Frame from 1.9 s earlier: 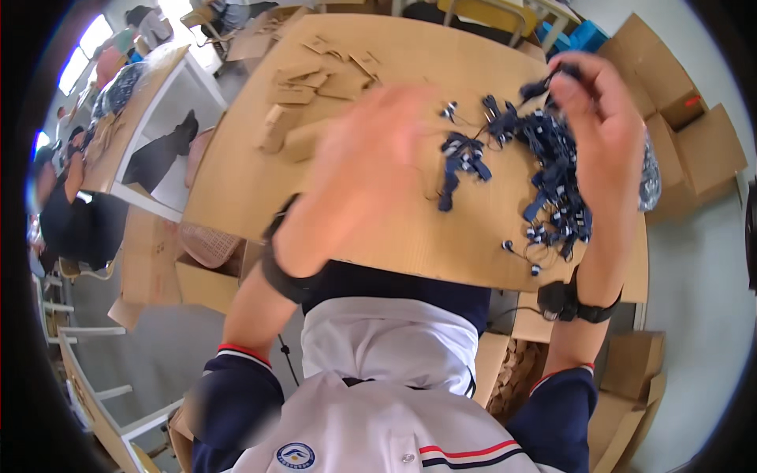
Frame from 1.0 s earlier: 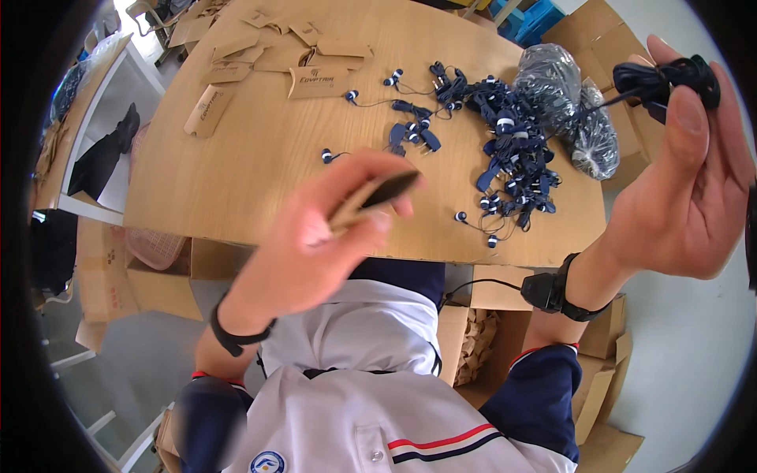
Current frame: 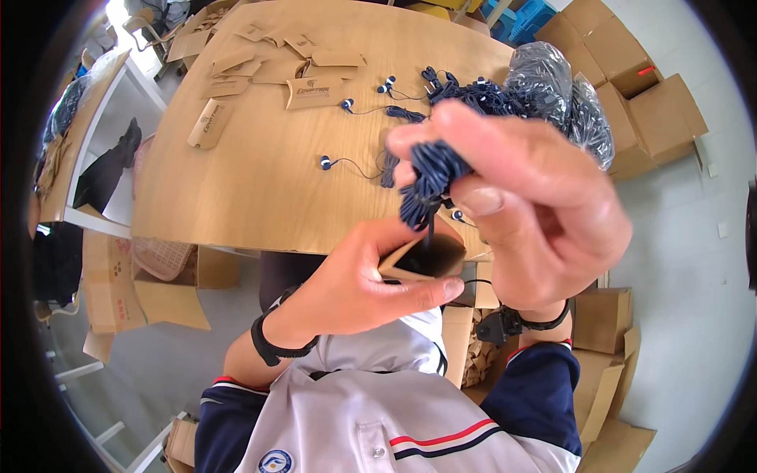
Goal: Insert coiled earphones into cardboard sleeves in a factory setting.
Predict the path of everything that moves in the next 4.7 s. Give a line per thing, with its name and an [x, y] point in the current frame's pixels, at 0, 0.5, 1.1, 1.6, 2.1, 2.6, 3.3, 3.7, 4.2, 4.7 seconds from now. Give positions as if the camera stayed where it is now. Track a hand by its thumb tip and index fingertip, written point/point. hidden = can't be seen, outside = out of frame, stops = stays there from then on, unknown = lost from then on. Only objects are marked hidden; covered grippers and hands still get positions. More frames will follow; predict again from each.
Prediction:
navy coiled earphones: [432, 175] [392, 221] hidden hidden hidden hidden hidden hidden hidden hidden
brown cardboard sleeve: [422, 260] [393, 233] [388, 237] [367, 172] [468, 213] [486, 224] [470, 231] [455, 237] [474, 245] [473, 260]
left hand: [457, 293]/[454, 258] [430, 252]/[434, 239] [418, 265]/[428, 256] [381, 156]/[426, 162] [444, 245]/[444, 174] [431, 297]/[447, 290] [463, 252]/[453, 207] [444, 273]/[445, 180] [442, 260]/[464, 241] [466, 232]/[460, 209]
right hand: [495, 197]/[468, 110] [422, 232]/[399, 201] [412, 265]/[403, 236] [426, 239]/[440, 191] [478, 262]/[485, 243] [472, 273]/[435, 176] [414, 248]/[433, 207] [422, 271]/[420, 212] [496, 237]/[493, 193] [470, 236]/[478, 230]

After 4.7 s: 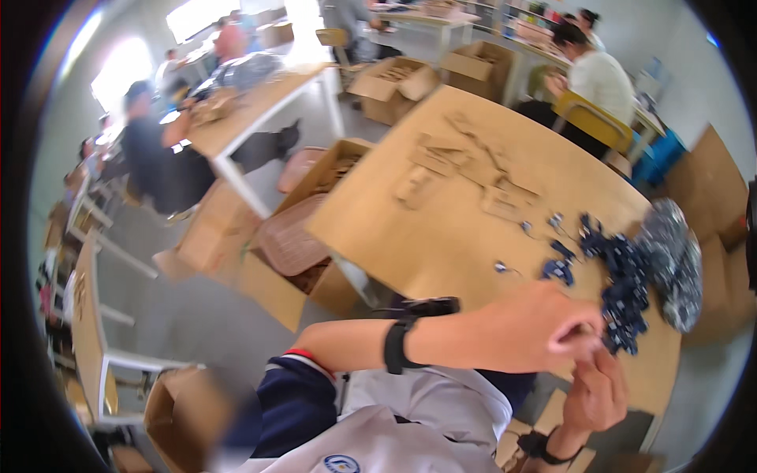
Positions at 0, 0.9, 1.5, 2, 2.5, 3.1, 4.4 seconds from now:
brown cardboard sleeve: [582, 370] [562, 387] [553, 420] [619, 459] hidden hidden hidden
navy coiled earphones: [550, 272] [550, 272] [550, 272] [550, 272] [541, 288] [568, 327] [558, 305]
left hand: [584, 349]/[585, 335] [556, 368]/[560, 379] [543, 420]/[574, 388] [542, 345]/[564, 312] [521, 301]/[527, 291] [549, 321]/[556, 328] [522, 327]/[527, 306]
right hand: [581, 354]/[588, 351] [533, 384]/[545, 368] [546, 454]/[527, 411] [614, 437]/[626, 440] [578, 385]/[600, 367] [586, 370]/[594, 343] [570, 315]/[585, 282]

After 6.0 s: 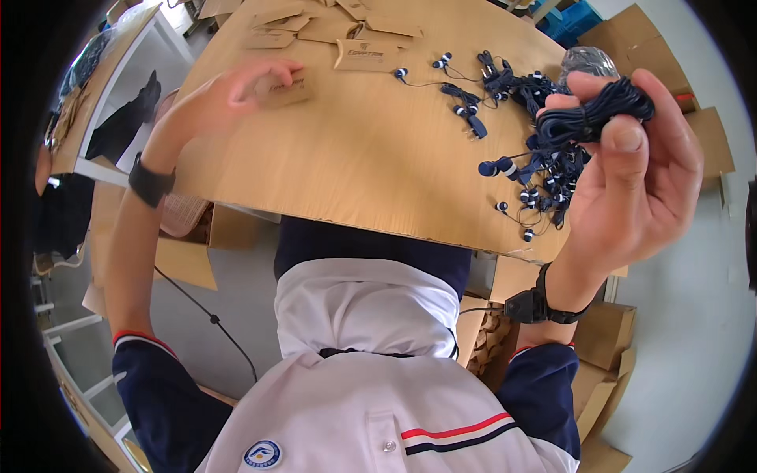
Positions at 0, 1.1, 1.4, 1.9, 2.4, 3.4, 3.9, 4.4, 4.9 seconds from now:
navy coiled earphones: [594, 115] [678, 150] [708, 159] [553, 188] [472, 221] hidden hidden hidden hidden
brown cardboard sleeve: [284, 89] [404, 214] [471, 226] [489, 232] [460, 231] [489, 158] [494, 166] [500, 198] [503, 247]
left hand: [247, 102]/[282, 84] [385, 220]/[416, 198] [492, 254]/[506, 217] [516, 268]/[515, 240] [502, 255]/[502, 237] [470, 128]/[516, 136] [485, 197]/[503, 174] [462, 242]/[476, 231] [479, 281]/[450, 255]
right hand: [641, 132]/[646, 77] [715, 180]/[710, 113] [734, 196]/[731, 121] [598, 194]/[600, 136] [488, 238]/[484, 207] [459, 217]/[487, 186] [532, 217]/[530, 198] [509, 189]/[457, 180] [467, 272]/[441, 275]

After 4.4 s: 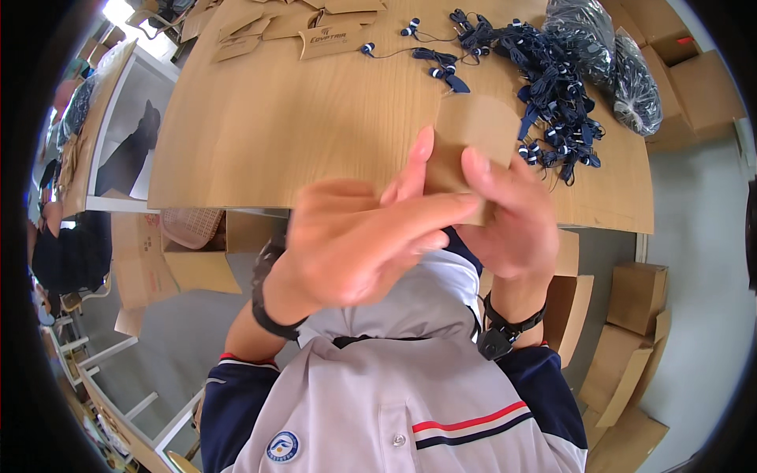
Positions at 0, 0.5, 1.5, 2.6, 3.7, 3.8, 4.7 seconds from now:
brown cardboard sleeve: [471, 154] [475, 210] hidden [525, 194] [470, 341] [471, 336] hidden
left hand: [428, 210]/[445, 195] [443, 251]/[416, 226] [514, 232]/[522, 199] [508, 173]/[515, 159] [476, 321]/[484, 323] [480, 318]/[494, 305] [413, 39]/[394, 11]
right hand: [475, 140]/[416, 142] [429, 243]/[408, 249] [527, 179]/[519, 149] [526, 186]/[533, 157] [489, 372]/[435, 323] [494, 367]/[443, 318] [583, 307]/[598, 309]

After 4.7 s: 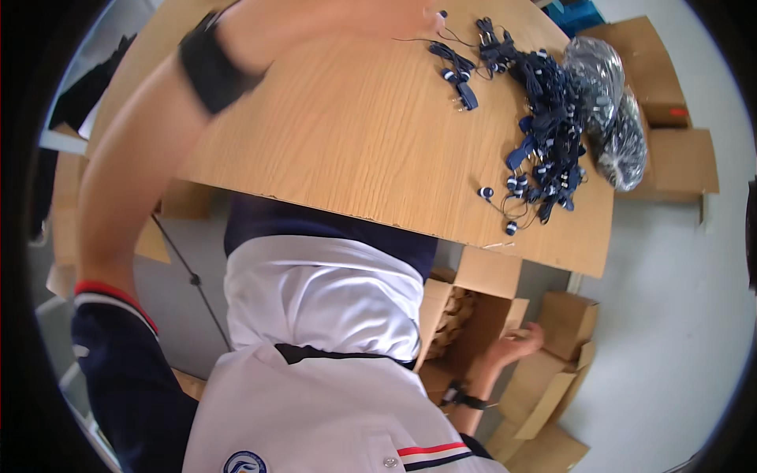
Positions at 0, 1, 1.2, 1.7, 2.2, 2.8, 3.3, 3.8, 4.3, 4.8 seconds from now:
navy coiled earphones: [451, 57] [443, 54] [460, 58] [594, 70] [553, 136] [638, 108] [637, 104] [682, 57] hidden [471, 208]
brown cardboard sleeve: [262, 68] [262, 68] [262, 68] [262, 68] [262, 68] [262, 68] [262, 68] [273, 96] [449, 216] [430, 221]
brown cardboard sleeve: hidden hidden [322, 42] [322, 42] [322, 42] [322, 42] [322, 42] [291, 133] [344, 130] [344, 130]
left hand: [441, 24]/outside [358, 17]/outside outside [592, 85]/[573, 58] [610, 56]/[552, 91] [513, 10]/[512, 38] [372, 119]/[415, 78] [282, 119]/[310, 58] [495, 268]/[509, 221] [502, 264]/[507, 219]
right hand: [523, 328]/[539, 332] [460, 90]/[441, 72] [471, 61]/[466, 43] [697, 87]/[676, 50] [577, 134]/[593, 75] [678, 143]/[673, 100] [681, 133]/[678, 75] unknown

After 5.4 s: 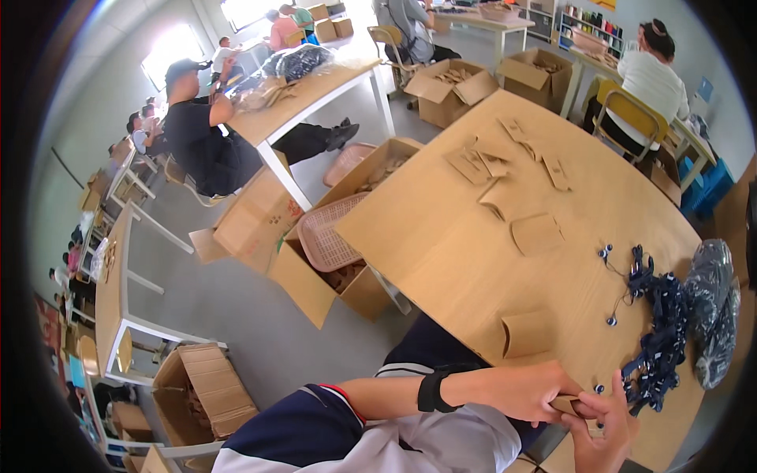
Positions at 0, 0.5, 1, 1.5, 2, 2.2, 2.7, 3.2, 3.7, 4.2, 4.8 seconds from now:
brown cardboard sleeve: [570, 407] [639, 373] [618, 363] [604, 402] hidden hidden hidden hidden [587, 398] [574, 405] [554, 415]
left hand: [565, 420]/[569, 410] [626, 364]/[636, 357] [576, 375]/[599, 359] [565, 400]/[589, 388] [608, 404]/[619, 391] [609, 389]/[626, 356] [619, 349]/[619, 315] [604, 400]/[625, 371] [569, 402]/[607, 376] [603, 375]/[604, 378] [550, 399]/[564, 393]
right hand: [579, 408]/[588, 402] [602, 405]/[618, 393] [580, 400]/[605, 384] [603, 391]/[583, 373] [591, 412]/[599, 393] [606, 376]/[622, 357] [594, 349]/[608, 332] [607, 347]/[618, 333] [615, 383]/[619, 371] [604, 390]/[622, 386] [545, 406]/[567, 375]

